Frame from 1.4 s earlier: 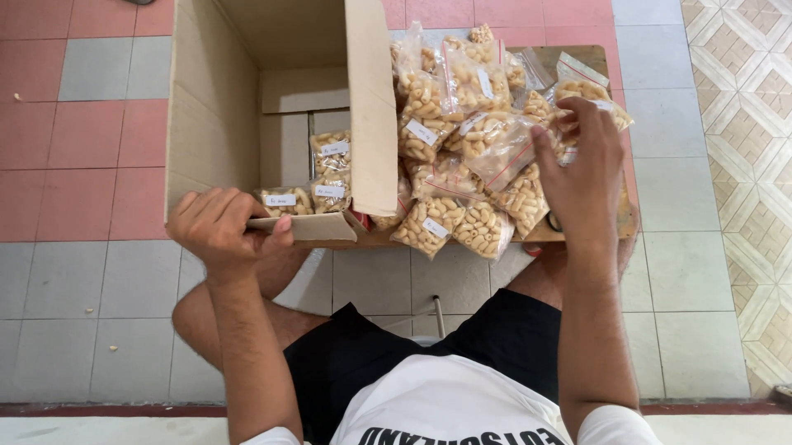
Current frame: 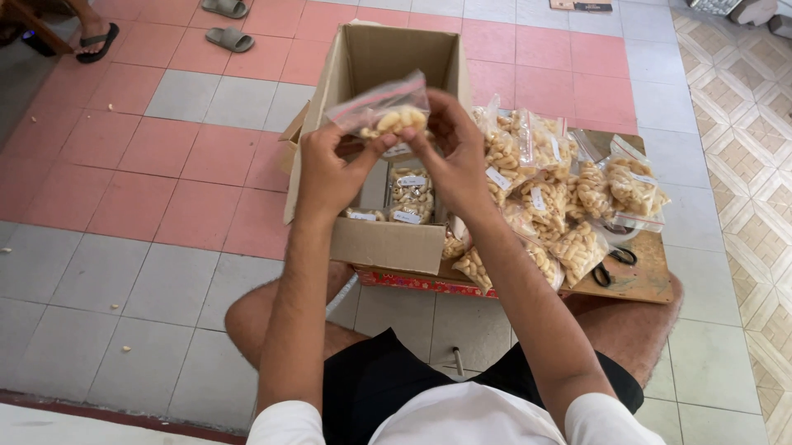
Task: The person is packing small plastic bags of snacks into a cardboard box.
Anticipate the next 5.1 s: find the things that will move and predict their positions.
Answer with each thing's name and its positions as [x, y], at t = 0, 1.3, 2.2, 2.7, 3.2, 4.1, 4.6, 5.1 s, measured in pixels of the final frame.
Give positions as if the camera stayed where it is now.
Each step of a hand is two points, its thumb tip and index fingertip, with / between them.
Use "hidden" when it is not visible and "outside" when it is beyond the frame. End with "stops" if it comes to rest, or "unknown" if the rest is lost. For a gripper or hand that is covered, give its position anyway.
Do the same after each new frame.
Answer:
labelled zip bag of macaroni snacks: [390, 117] [403, 135] [407, 134] [392, 131] [392, 135] [394, 139] [393, 142] [390, 150]
left hand: [401, 139]/[386, 119] [388, 124]/[390, 124] [389, 123]/[391, 124] [381, 124]/[380, 124] [379, 143]/[366, 121] [378, 148]/[376, 138] [378, 153]/[350, 123] [374, 154]/[339, 148]
right hand: [398, 129]/[418, 84] [431, 119]/[412, 121] [432, 121]/[415, 129] [395, 125]/[388, 118] [398, 130]/[398, 123] [421, 123]/[403, 130] [432, 121]/[444, 112] [430, 125]/[406, 122]

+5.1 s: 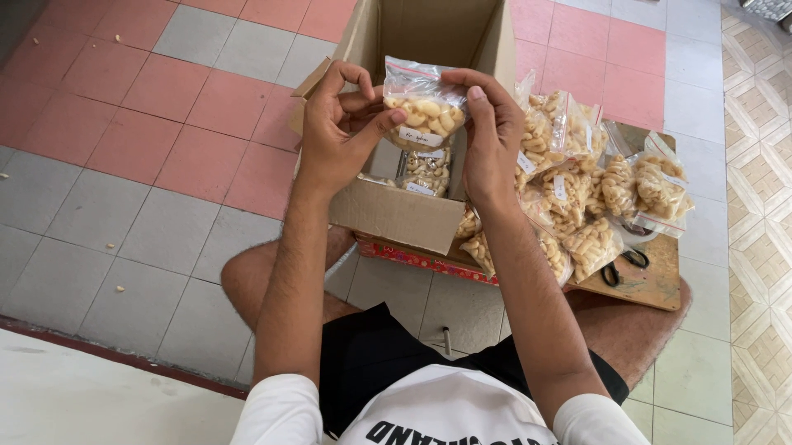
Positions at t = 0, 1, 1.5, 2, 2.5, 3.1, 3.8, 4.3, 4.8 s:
labelled zip bag of macaroni snacks: [423, 110] [412, 96] [425, 84] [427, 89] [426, 88] [424, 91] [427, 90] [428, 90] [418, 90]
left hand: [405, 112]/[369, 100] [413, 117]/[369, 33] [419, 128]/[395, 59] [416, 128]/[394, 64] [416, 128]/[393, 64] [410, 123]/[395, 65] [413, 125]/[401, 66] [414, 123]/[402, 63] [415, 123]/[396, 48]
right hand: [473, 87]/[445, 81] [399, 118]/[422, 100] [416, 107]/[434, 74] [416, 112]/[435, 79] [415, 111]/[433, 78] [421, 112]/[445, 64] [424, 111]/[448, 69] [424, 111]/[450, 66] [421, 120]/[413, 63]

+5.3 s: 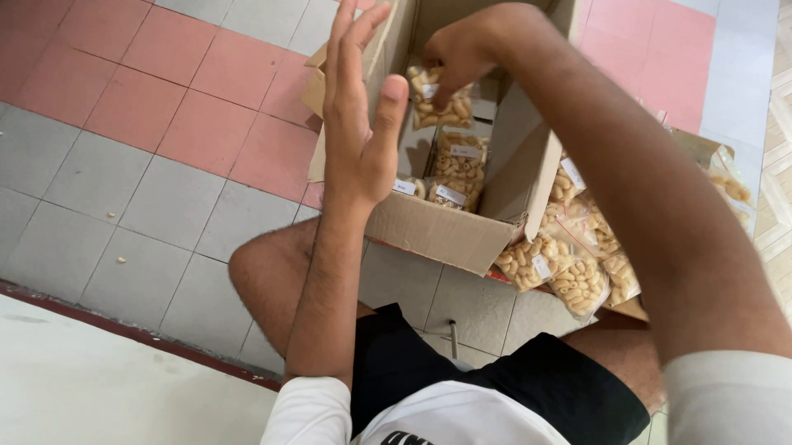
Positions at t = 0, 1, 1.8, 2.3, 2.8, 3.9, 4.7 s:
labelled zip bag of macaroni snacks: [439, 99] [405, 145] [404, 153] stops
labelled zip bag of macaroni snacks: [728, 188] [728, 188] [728, 188] [728, 188] [728, 188] [732, 204] [734, 199]
left hand: [394, 86]/[386, 11] [428, 89]/[421, 47] [451, 82]/[432, 69] [466, 85]/[441, 82] [466, 86]/[445, 85] [465, 91]/[445, 91] [461, 104]/[455, 108]
right hand: [432, 114]/[433, 68] [403, 119]/[402, 114] [518, 133]/[494, 107] [607, 230]/[615, 195] [619, 206]/[653, 183] [690, 215]/[760, 195] [699, 209]/outside

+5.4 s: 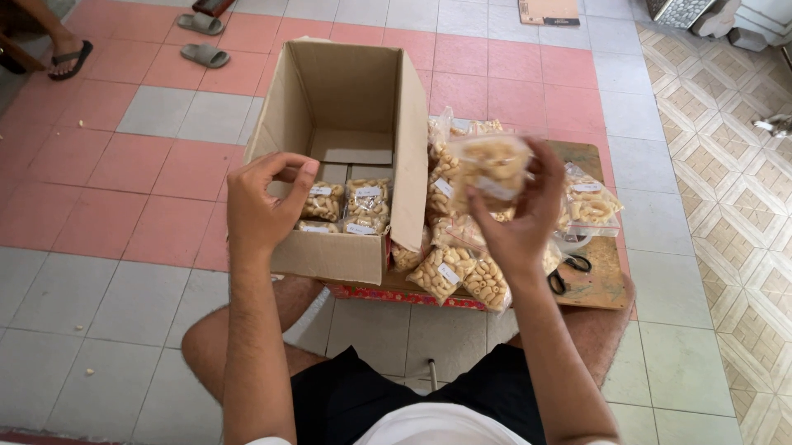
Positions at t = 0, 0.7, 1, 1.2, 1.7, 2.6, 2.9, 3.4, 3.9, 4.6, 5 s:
labelled zip bag of macaroni snacks: [493, 169] [318, 153] [318, 156] [311, 145] [314, 174] [322, 174] [315, 171] [314, 164] [313, 155] [308, 164] [310, 160]
left hand: [316, 162]/[316, 170] [321, 170]/[304, 135] [318, 174]/[309, 143] [314, 172]/[307, 144] [306, 155]/[308, 152] [317, 163]/[309, 162] [298, 152]/[299, 158] [317, 167]/[302, 152] [317, 173]/[282, 138] [305, 162]/[251, 122] [322, 192]/[275, 123]
right hand: [461, 187]/[529, 138] [320, 162]/[319, 127] [328, 143]/[320, 121] [316, 146]/[316, 127] [322, 147]/[335, 131] [329, 155]/[327, 135] [315, 170]/[318, 136] [332, 156]/[327, 125] [323, 160]/[323, 126] [295, 191]/[312, 146] [307, 180]/[322, 143]

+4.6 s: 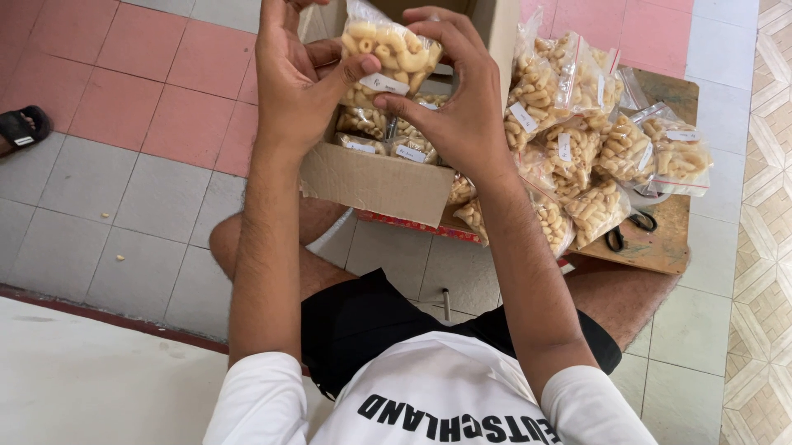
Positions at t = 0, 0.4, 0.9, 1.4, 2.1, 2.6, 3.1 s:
labelled zip bag of macaroni snacks: [387, 58] [391, 54] [396, 44] [394, 51] [396, 56] [392, 57] [383, 30]
left hand: [381, 56]/outside [399, 99]/outside [396, 76]/[372, 18] [397, 81]/[376, 23] [395, 87]/[371, 39] [370, 70]/outside [326, 39]/outside
right hand: [368, 94]/[398, 33] [384, 81]/[412, 30] [394, 69]/[424, 14] [385, 76]/[406, 7] [390, 78]/[400, 23] [392, 68]/[408, 36] [364, 30]/[396, 15]

